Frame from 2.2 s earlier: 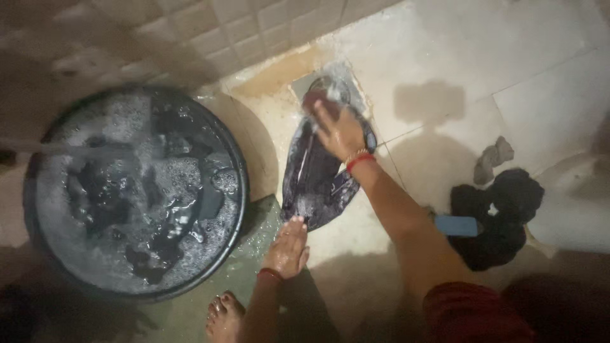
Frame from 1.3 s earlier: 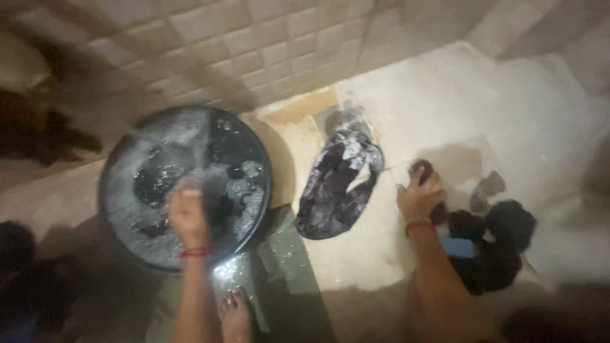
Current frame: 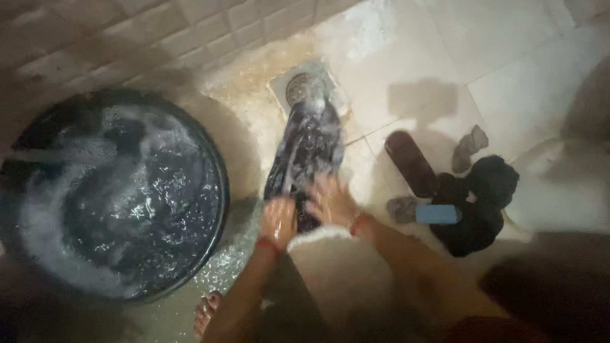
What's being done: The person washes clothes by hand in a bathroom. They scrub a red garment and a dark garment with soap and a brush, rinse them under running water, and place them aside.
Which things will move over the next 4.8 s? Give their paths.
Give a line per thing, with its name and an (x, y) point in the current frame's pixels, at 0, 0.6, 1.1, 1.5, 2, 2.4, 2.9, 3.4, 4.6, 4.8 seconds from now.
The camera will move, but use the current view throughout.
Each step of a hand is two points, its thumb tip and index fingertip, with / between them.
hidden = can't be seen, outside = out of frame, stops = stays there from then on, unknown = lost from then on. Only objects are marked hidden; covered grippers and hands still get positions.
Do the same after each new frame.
dark maroon underwear with lettered waistband: (305, 167) (309, 216) (302, 222) (310, 228) (297, 186) (301, 189) (300, 180) (309, 190) (306, 212) (198, 188)
left hand: (295, 212)/(295, 197) (316, 220)/(308, 194) (316, 236)/(302, 225) (309, 219)/(303, 209) (194, 211)/(199, 201) (170, 207)/(194, 200) (155, 199)/(178, 197) (306, 237)/(303, 211) (289, 197)/(285, 204) (169, 201)/(165, 203)
right hand: (311, 205)/(308, 180) (316, 225)/(309, 201) (314, 232)/(312, 208) (314, 211)/(310, 203) (315, 207)/(305, 186) (301, 205)/(297, 180) (297, 202)/(292, 175) (315, 237)/(304, 211) (366, 231)/(356, 207) (423, 202)/(418, 182)

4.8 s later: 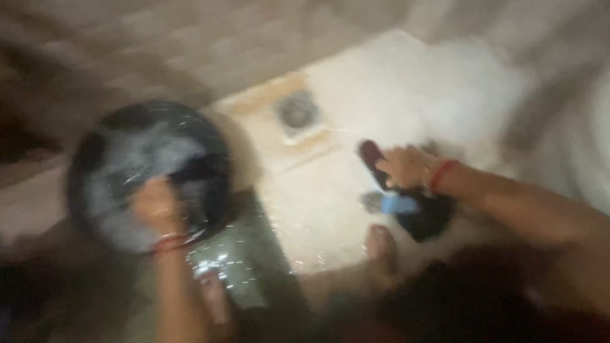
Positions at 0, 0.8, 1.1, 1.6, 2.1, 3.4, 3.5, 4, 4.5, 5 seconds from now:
black boxer shorts: (426, 219) (426, 219) (426, 219) (426, 219) (426, 219) (424, 187) (423, 181) (318, 145) (269, 205) (286, 175)
blue soap bar: (398, 204) (387, 199) (433, 169) (427, 169) (434, 121) (406, 148) (412, 142) (375, 162) (406, 174) (437, 193)
small dark cloth: (454, 177) (454, 177) (454, 177) (446, 165) (435, 147) (450, 175) stops
left hand: (167, 189)/(164, 192) (301, 226)/(304, 216) (283, 224)/(284, 213) (287, 229)/(286, 219) (290, 224)/(289, 218) (364, 199)/(358, 166) (384, 192)/(376, 155) (304, 157)/(298, 140) (248, 173)/(250, 159) (268, 163)/(264, 153)
right hand: (386, 186)/(381, 170) (395, 207)/(387, 193) (439, 172)/(441, 170) (434, 174)/(439, 169) (430, 138)/(431, 133) (404, 174)/(398, 160) (400, 170)/(395, 154) (373, 166)/(357, 152) (417, 184)/(411, 175) (302, 187)/(300, 148)

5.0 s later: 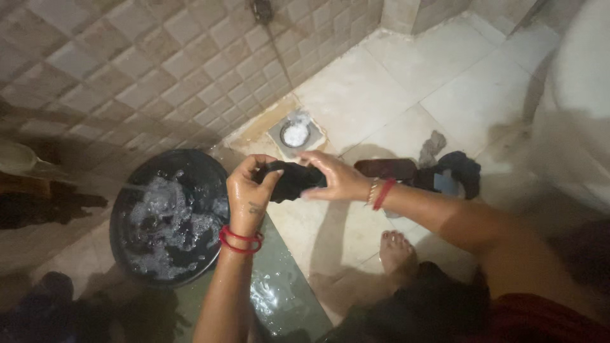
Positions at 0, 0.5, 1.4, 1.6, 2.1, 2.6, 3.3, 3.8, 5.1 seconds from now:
black boxer shorts: (291, 180) (292, 188) (316, 198) (317, 198) (287, 208) (290, 200) (282, 216) (261, 131) (286, 156)
left hand: (276, 173)/(272, 165) (230, 174)/(221, 173) (321, 214)/(312, 206) (321, 217)/(314, 204) (245, 197)/(237, 194) (244, 185)/(254, 194) (239, 222)/(217, 234) (190, 191)/(201, 172) (118, 188)/(110, 190)
right hand: (310, 191)/(304, 157) (319, 145)/(316, 138) (371, 196)/(365, 183) (349, 198)/(338, 178) (308, 188)/(308, 190) (310, 186)/(311, 187) (337, 222)/(337, 201) (326, 131)/(330, 124) (247, 189)/(224, 166)

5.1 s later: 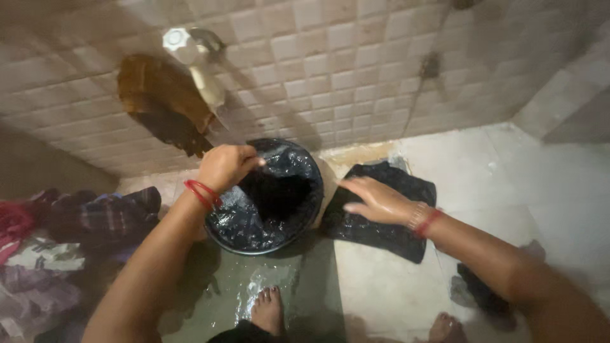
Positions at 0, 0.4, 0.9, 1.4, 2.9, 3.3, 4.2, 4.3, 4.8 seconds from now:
dark maroon underwear with lettered waistband: (276, 192) (243, 179) (267, 184) (244, 203) (245, 188) (272, 193) (242, 170) (264, 185) (268, 211)
left hand: (262, 163)/(253, 161) (196, 142)/(182, 148) (259, 205)/(259, 207) (236, 189)/(239, 183) (187, 182)/(188, 183) (251, 197)/(247, 196) (190, 162)/(194, 165) (246, 186)/(244, 185) (242, 203)/(237, 205)
right hand: (351, 212)/(339, 184) (300, 185)/(297, 177) (292, 184)/(285, 181) (292, 192)/(288, 190) (299, 154)/(299, 149) (289, 183)/(286, 177) (280, 135)/(281, 132) (278, 176)/(280, 172) (288, 192)/(290, 187)

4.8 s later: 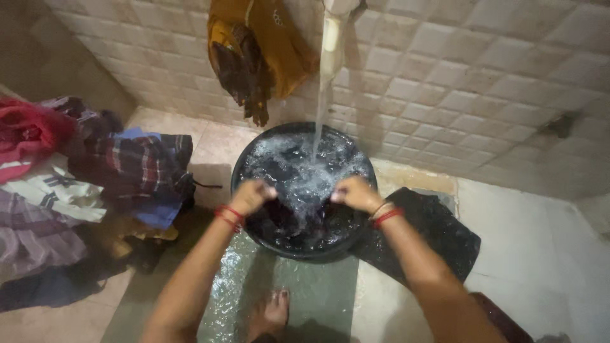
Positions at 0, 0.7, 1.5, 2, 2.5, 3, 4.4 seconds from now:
dark maroon underwear with lettered waistband: (303, 212) (303, 201) (264, 166) (17, 56) (33, 117) hidden hidden
black boxer shorts: (424, 238) (424, 238) (424, 238) (424, 238) (424, 238) (427, 245) (408, 257)
blue soap bar: hidden hidden hidden hidden hidden outside (388, 249)
left hand: (278, 194)/(269, 192) (294, 204)/(284, 198) (248, 99)/(227, 98) outside outside (317, 201)/(317, 188) (332, 311)/(332, 294)
right hand: (333, 200)/(334, 195) (312, 196)/(316, 193) (318, 250)/(320, 229) (323, 263)/(320, 232) (356, 279)/(356, 243) (435, 302)/(439, 294) (376, 263)/(373, 252)

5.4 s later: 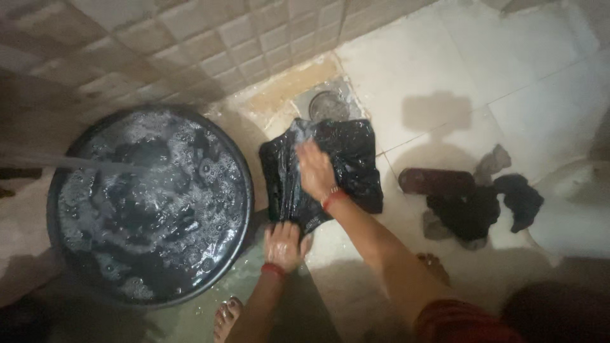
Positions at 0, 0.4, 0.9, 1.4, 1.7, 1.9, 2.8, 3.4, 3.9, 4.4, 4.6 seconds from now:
black boxer shorts: (321, 171) (331, 168) (326, 179) (326, 179) (317, 142) (314, 155) (314, 163) (315, 159) (322, 153) stops
maroon scrub brush: (436, 181) (436, 181) (436, 181) (436, 181) (436, 181) (436, 181) (436, 181) (388, 150) (338, 147) (308, 181) (326, 137)
blue soap bar: (303, 141) (290, 206) (340, 134) (374, 165) (385, 155) (330, 178) (346, 152) (485, 214) stops
left hand: (306, 237)/(294, 229) (311, 243)/(306, 243) (293, 155)/(278, 137) (287, 185)/(279, 176) (296, 208)/(300, 202) (303, 242)/(300, 229) (309, 248)/(303, 233) (310, 250)/(316, 234) (307, 249)/(313, 234) (309, 249)/(315, 231) (309, 251)/(310, 231)
right hand: (306, 160)/(298, 144) (295, 198)/(293, 197) (343, 151)/(338, 136) (360, 161)/(362, 153) (378, 159)/(371, 152) (323, 183)/(322, 175) (351, 156)/(347, 145) (385, 180)/(384, 150) (330, 174)/(333, 145) (318, 185)/(313, 162) (323, 168)/(314, 146)

